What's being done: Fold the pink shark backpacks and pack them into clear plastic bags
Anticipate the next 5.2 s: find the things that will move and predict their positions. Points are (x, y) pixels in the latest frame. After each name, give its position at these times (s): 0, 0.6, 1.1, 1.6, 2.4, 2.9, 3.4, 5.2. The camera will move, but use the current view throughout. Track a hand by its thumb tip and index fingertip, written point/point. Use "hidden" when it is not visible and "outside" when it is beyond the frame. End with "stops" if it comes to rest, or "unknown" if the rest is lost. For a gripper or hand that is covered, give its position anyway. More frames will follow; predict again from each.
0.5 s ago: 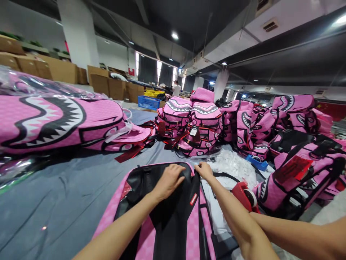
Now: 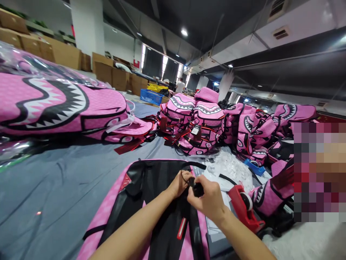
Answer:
pink shark backpack: (151, 227) (154, 234) (155, 216) (153, 227) (153, 224) (153, 216) (147, 216) (150, 208)
left hand: (197, 179)/(195, 179) (189, 214)/(190, 222) (142, 172)/(140, 173) (152, 168)/(153, 167) (170, 180)/(165, 168) (168, 189)/(167, 175) (166, 185)/(165, 170) unknown
right hand: (192, 187)/(193, 186) (190, 162)/(193, 157) (173, 171)/(174, 160) (175, 178)/(174, 168) (169, 173)/(172, 168) (181, 170)/(177, 161) (174, 169)/(175, 163) (144, 244)/(144, 240)

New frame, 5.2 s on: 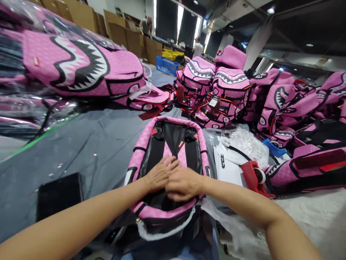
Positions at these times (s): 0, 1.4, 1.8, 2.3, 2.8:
pink shark backpack: (170, 165) (168, 161) (170, 164) (170, 175) (170, 175)
clear plastic bag: hidden (221, 143) (234, 138) (209, 132) (188, 169)
right hand: (167, 188)/(166, 185) (213, 139)/(213, 140) (248, 110)/(242, 113) (184, 134)/(190, 143) (194, 146)/(194, 157)

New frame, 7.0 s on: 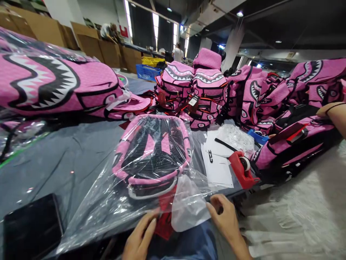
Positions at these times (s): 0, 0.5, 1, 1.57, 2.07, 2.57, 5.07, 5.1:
right hand: (204, 204)/(205, 205) (204, 205)/(198, 191) (213, 210)/(205, 199) (199, 224)/(194, 217) (201, 214)/(199, 207) (205, 233)/(198, 223) (224, 213)/(225, 208) (224, 208)/(225, 204)

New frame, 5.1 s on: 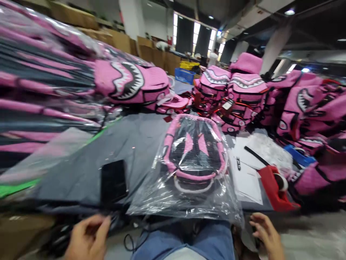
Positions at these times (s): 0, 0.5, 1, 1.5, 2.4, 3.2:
right hand: (249, 217)/(248, 214) (241, 194)/(241, 204) (240, 199)/(241, 206) (244, 195)/(241, 199) (246, 214)/(242, 213) (244, 184)/(236, 189)

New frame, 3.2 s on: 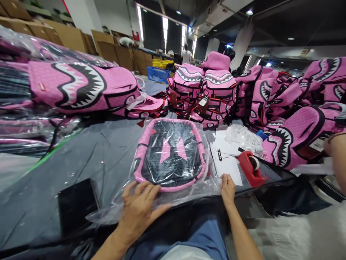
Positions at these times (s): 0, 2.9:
left hand: (166, 200)/(158, 188) (176, 182)/(167, 186)

